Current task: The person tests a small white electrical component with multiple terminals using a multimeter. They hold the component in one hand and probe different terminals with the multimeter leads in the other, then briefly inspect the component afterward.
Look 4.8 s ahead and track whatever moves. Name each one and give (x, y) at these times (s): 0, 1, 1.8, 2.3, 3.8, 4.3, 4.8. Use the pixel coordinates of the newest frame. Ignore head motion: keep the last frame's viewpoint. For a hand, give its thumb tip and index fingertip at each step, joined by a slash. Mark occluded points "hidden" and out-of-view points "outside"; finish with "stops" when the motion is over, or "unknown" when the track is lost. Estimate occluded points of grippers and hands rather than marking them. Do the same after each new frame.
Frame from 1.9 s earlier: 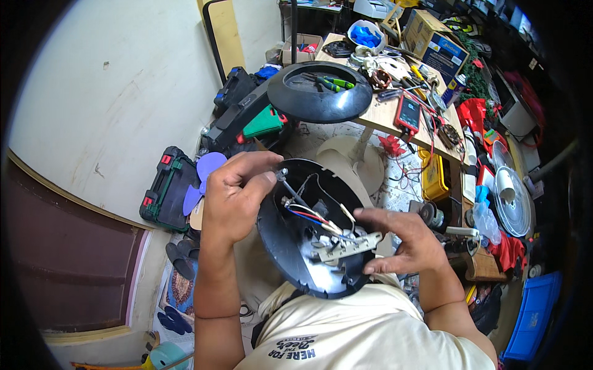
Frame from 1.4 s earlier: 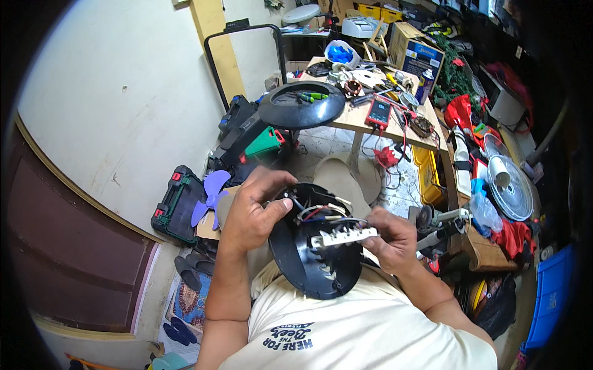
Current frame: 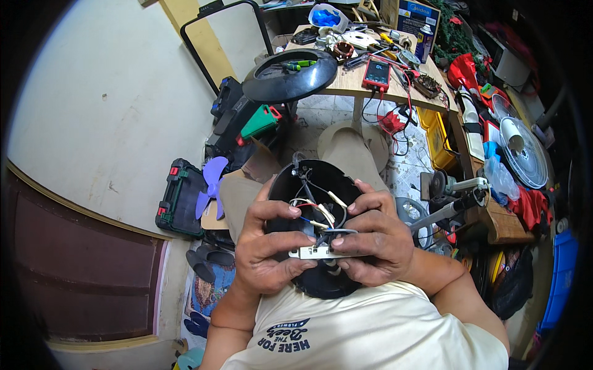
black round fan housing with wires: (317, 228) (318, 230) (319, 227) (322, 225) (324, 225) (324, 223) (316, 197)
white multi-terminal push-button switch: (326, 252) (328, 254) (325, 255) (331, 256) (337, 260) (335, 259) (321, 200)
left hand: (319, 269)/(311, 244) (321, 273)/(311, 252) (321, 270)/(313, 248) (326, 269)/(320, 247) (317, 266)/(329, 249) (327, 267)/(328, 247) (315, 215)/(310, 199)
right hand: (340, 262)/(332, 248) (340, 261)/(336, 237) (335, 268)/(329, 239) (334, 269)/(337, 234) (345, 272)/(349, 246) (346, 267)/(348, 244) (326, 214)/(329, 195)

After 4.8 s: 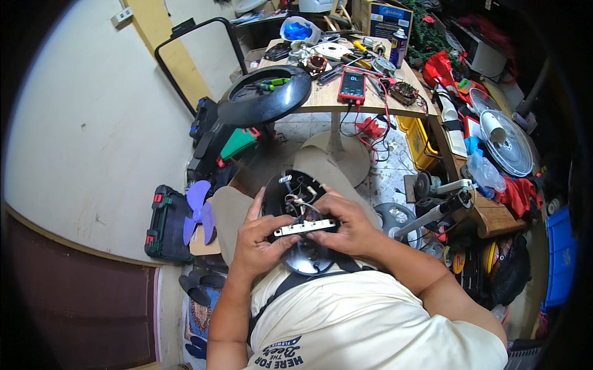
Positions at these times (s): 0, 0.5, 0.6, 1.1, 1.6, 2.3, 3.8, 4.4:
black round fan housing with wires: (299, 223) (283, 218) (280, 219) (278, 222) (276, 223) (269, 192) (275, 212) (275, 212)
white multi-terminal push-button switch: (305, 227) (283, 212) (281, 212) (278, 206) (286, 208) (290, 210) stops
sheet of sandpaper: hidden (333, 64) (333, 64) (333, 64) (333, 63) (329, 54) (265, 178) (259, 179)
left hand: (301, 239)/(294, 224) (280, 223)/(275, 212) (277, 224)/(272, 211) (275, 217)/(269, 207) (278, 222)/(273, 209) (259, 167)/(255, 160) (263, 182)/(260, 180) (259, 182)/(257, 178)
right hand: (312, 238)/(313, 219) (291, 221)/(290, 206) (290, 219)/(288, 203) (328, 143)/(327, 136) (345, 66)/(345, 65) (339, 55)/(340, 59) (273, 175)/(270, 177) (270, 180)/(265, 170)

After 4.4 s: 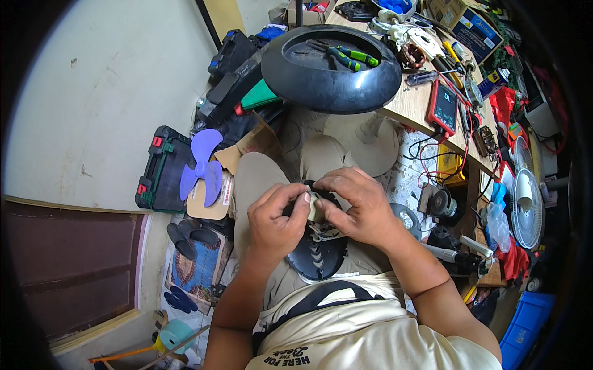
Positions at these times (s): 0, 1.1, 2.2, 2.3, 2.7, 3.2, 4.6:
sheet of sandpaper: (314, 204) (314, 161) (422, 80) stops
small strip of sandpaper: hidden (363, 146) (372, 154) (372, 154) (361, 156) (361, 163) (341, 170)
left hand: (306, 195)/(304, 189) (320, 144)/(327, 146) (365, 164)/(368, 146) (365, 165)/(367, 146) (356, 159)/(354, 147) (358, 165)/(356, 153) (331, 167)/(332, 171)
right hand: (324, 202)/(321, 187) (364, 146)/(364, 145) (381, 151)/(373, 161) (380, 153)/(371, 163) (362, 168)/(365, 149) (362, 163)/(366, 163) (348, 178)/(351, 166)

